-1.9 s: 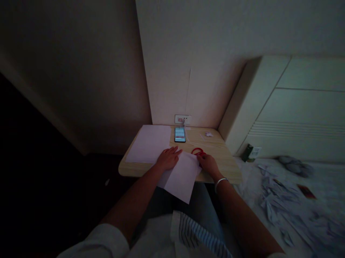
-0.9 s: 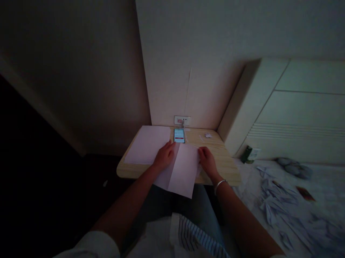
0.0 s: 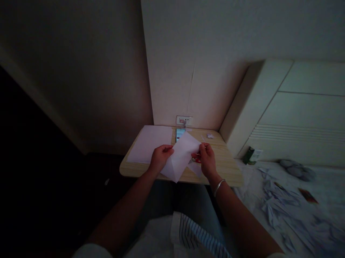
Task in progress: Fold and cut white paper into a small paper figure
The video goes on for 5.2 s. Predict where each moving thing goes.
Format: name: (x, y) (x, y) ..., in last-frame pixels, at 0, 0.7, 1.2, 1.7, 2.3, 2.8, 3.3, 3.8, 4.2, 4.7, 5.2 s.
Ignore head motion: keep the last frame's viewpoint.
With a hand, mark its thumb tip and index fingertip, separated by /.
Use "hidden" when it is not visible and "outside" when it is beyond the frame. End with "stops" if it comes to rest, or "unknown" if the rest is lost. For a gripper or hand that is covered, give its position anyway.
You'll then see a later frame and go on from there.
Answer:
creased white paper sheet: (181, 156) (181, 152) (182, 153) (181, 159) (179, 158) (169, 158) (176, 160) (174, 164) (171, 169) (154, 174) (155, 177)
small white paper piece: (196, 168) (196, 168) (196, 168) (196, 168) (196, 168) (196, 168) (196, 168) (196, 168) (196, 168) (193, 169) (189, 174)
left hand: (173, 149)/(173, 147) (179, 152)/(179, 152) (173, 154)/(174, 156) (173, 155)/(175, 156) (173, 156)/(174, 158) (150, 153)/(151, 154) (153, 159)/(150, 153) (161, 155)/(156, 148) (159, 154)/(155, 143) (152, 158)/(150, 153) (153, 153)/(158, 150)
right hand: (202, 144)/(200, 147) (184, 153)/(183, 153) (193, 157)/(192, 158) (189, 159)/(186, 157) (187, 160)/(183, 159) (192, 160)/(188, 158) (197, 158)/(195, 158) (196, 170)/(193, 168) (191, 183)/(186, 179) (199, 168)/(198, 162) (191, 172)/(188, 167)

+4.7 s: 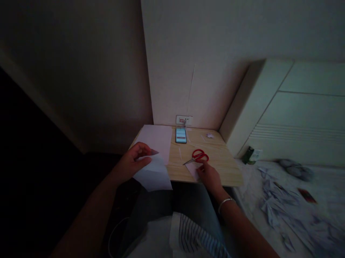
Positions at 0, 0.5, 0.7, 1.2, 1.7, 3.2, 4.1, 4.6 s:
creased white paper sheet: (154, 174) (155, 177) (156, 177) (156, 173) (175, 174) (176, 179) (178, 181) (178, 181)
small white paper piece: (193, 169) (189, 174) (186, 169) (179, 153) (180, 147) stops
left hand: (151, 158)/(149, 153) (152, 153)/(158, 150) (153, 152)/(159, 148) (161, 150)/(166, 147) (174, 155)/(177, 155) (176, 152)/(176, 155) (178, 160)/(183, 155) (178, 161)/(183, 155)
right hand: (199, 168)/(198, 161) (191, 172)/(188, 167) (181, 174)/(180, 165) (180, 150)/(176, 144) (180, 156)/(181, 156) (187, 155)/(187, 155) (197, 159)/(196, 159) (198, 160)/(196, 161)

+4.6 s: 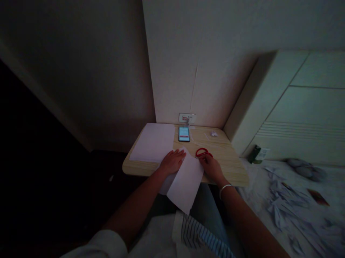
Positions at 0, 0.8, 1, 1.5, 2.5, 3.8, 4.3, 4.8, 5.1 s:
creased white paper sheet: (182, 181) (185, 173) (184, 173) (184, 173) (186, 169) (187, 159) stops
right hand: (202, 160)/(200, 160) (203, 158)/(203, 165) (204, 158)/(203, 165) (204, 160)/(204, 167) (205, 160)/(204, 166) (207, 159)/(207, 163) (207, 161)/(208, 164) (208, 161)/(209, 163) (206, 161)/(208, 167)

